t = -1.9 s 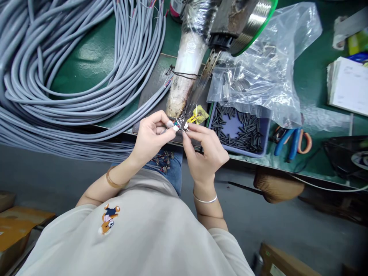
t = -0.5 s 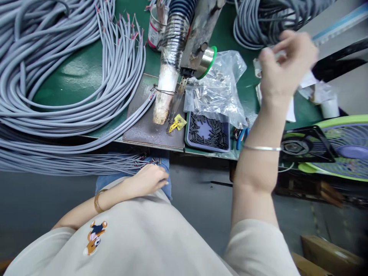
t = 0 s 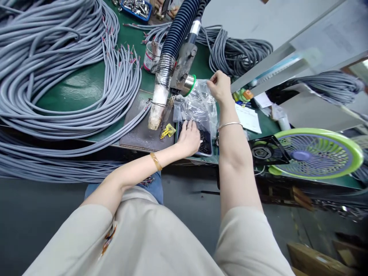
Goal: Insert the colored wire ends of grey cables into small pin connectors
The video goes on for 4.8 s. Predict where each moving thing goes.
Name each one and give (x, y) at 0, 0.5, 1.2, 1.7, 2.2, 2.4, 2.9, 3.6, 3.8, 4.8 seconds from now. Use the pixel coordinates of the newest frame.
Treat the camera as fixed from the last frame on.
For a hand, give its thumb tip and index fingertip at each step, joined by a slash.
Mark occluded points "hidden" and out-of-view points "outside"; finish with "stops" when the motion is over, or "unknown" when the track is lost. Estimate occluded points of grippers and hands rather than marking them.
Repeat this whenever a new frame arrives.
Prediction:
clear plastic bag of metal connectors: (200, 103) (204, 92) (198, 105) stops
grey cable with colored wire ends: hidden hidden hidden hidden hidden (127, 124) (117, 109) (145, 150) (148, 151) (154, 154)
left hand: (201, 141)/(196, 131) (203, 142)/(194, 132) (204, 143)/(196, 137) (201, 139)/(199, 142) (143, 150)/(143, 153) (130, 127)/(132, 126) (125, 122)/(120, 111) (149, 151)/(148, 152) (153, 151)/(150, 151) (160, 153)/(156, 157)
right hand: (209, 84)/(213, 83) (232, 67)/(241, 64) (218, 83)/(225, 82) unknown

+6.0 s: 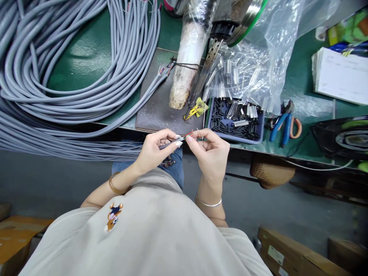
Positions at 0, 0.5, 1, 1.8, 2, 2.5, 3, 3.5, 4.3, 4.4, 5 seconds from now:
left hand: (188, 146)/(179, 143) (185, 144)/(180, 142) (185, 143)/(178, 141) (180, 147)/(180, 151) (183, 144)/(178, 144) (184, 143)/(176, 141) (182, 145)/(179, 147) (187, 145)/(177, 145) (181, 138)/(175, 141) (182, 140)/(175, 142) (179, 139)/(171, 142)
right hand: (188, 136)/(189, 140) (189, 136)/(189, 141) (188, 138)/(187, 140) (189, 143)/(183, 144) (188, 141)/(188, 147) (187, 138)/(186, 140) (188, 139)/(187, 142) (183, 143)/(183, 146) (186, 137)/(184, 140) (183, 139)/(183, 143) (185, 140)/(182, 138)

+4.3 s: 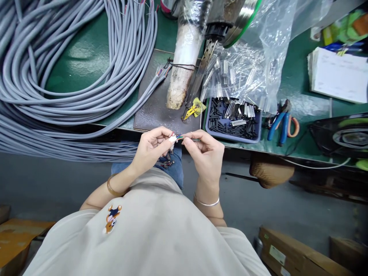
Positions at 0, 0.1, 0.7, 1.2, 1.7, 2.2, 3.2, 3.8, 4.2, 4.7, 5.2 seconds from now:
grey cable with colored wire ends: (171, 140) (172, 140) (168, 140) (152, 152) (144, 155) (166, 142) (167, 144) (173, 149) (162, 137) (176, 148) (170, 137)
small metal pin connector: hidden hidden hidden hidden hidden hidden hidden (247, 111) (253, 102) (191, 153) (181, 137)
left hand: (179, 138)/(173, 142) (180, 140)/(173, 142) (177, 140)/(169, 142) (155, 152)/(151, 157) (144, 156)/(142, 161) (174, 142)/(166, 144) (174, 144)/(168, 150) (180, 149)/(173, 153) (169, 138)/(163, 141) (182, 151)/(178, 153) (176, 139)/(172, 141)
right hand: (183, 137)/(182, 140) (181, 139)/(181, 143) (182, 140)/(179, 138) (204, 151)/(190, 148) (193, 148)/(186, 140) (186, 146)/(178, 139) (193, 149)/(185, 143) (243, 108)/(243, 112) (252, 104)/(258, 112) (189, 141)/(196, 144) (185, 144)/(188, 148)

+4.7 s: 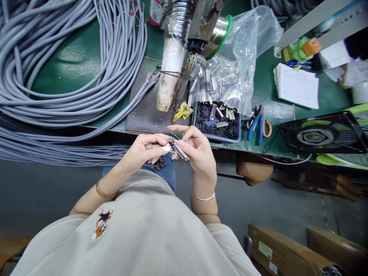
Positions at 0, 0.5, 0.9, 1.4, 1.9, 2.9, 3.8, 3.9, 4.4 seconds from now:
grey cable with colored wire ends: (166, 147) (160, 137) (163, 136) (165, 127) (166, 127) (166, 128) (167, 135) (167, 135) (165, 131)
small metal pin connector: (180, 151) (171, 137) (183, 127) (175, 125) (176, 124) (175, 125) (175, 134) (175, 134) (174, 128)
left hand: (172, 149)/(169, 152) (166, 139)/(162, 141) (169, 139)/(163, 142) (173, 128)/(165, 132) (173, 129)/(167, 132) (172, 131)/(167, 134) (171, 137)/(167, 139) (171, 137)/(167, 139) (170, 133)/(166, 135)
right hand: (178, 140)/(184, 144) (175, 143)/(177, 148) (191, 136)/(191, 135) (181, 131)/(184, 137) (180, 130)/(180, 134) (180, 131)/(181, 135) (181, 135)/(183, 138) (191, 132)/(192, 134) (178, 138)/(179, 140)

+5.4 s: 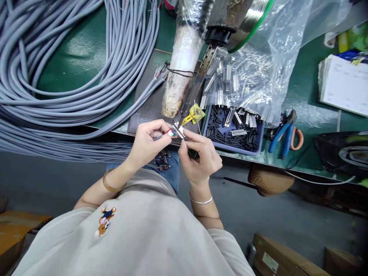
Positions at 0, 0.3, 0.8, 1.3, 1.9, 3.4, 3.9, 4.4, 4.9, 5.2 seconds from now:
grey cable with colored wire ends: (169, 134) (170, 137) (169, 134) (170, 134) (168, 133) (160, 145) (156, 146) (154, 147) (166, 135) (168, 132)
small metal pin connector: (179, 133) (179, 133) (179, 130) (179, 131) (178, 130) (176, 145) (172, 142) (171, 141) (176, 132) (178, 129)
left hand: (174, 137)/(170, 140) (175, 139)/(172, 142) (172, 136)/(169, 141) (174, 136)/(170, 141) (174, 136)/(170, 140) (168, 148)/(170, 144) (158, 153)/(156, 148) (157, 149)/(156, 148) (175, 137)/(165, 139) (174, 135)/(167, 136)
right hand: (181, 141)/(182, 146) (184, 139)/(186, 144) (182, 137)/(182, 141) (182, 140)/(181, 145) (181, 138)/(182, 141) (219, 155)/(230, 147) (176, 152)/(176, 154) (173, 152)/(172, 156) (180, 144)/(180, 147) (182, 141)/(183, 145)

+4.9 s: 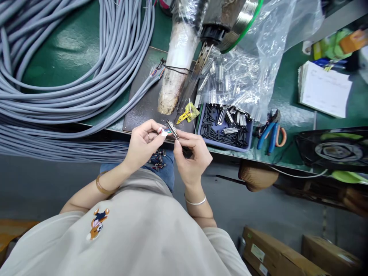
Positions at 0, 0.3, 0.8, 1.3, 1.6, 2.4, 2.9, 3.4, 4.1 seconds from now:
right hand: (176, 141)/(176, 144) (178, 138)/(179, 142) (178, 135)/(178, 139) (175, 134)/(176, 137) (176, 136)/(178, 141) (183, 139)/(180, 139) (179, 141)/(179, 141) (177, 136)/(178, 138) (175, 137)/(177, 142)

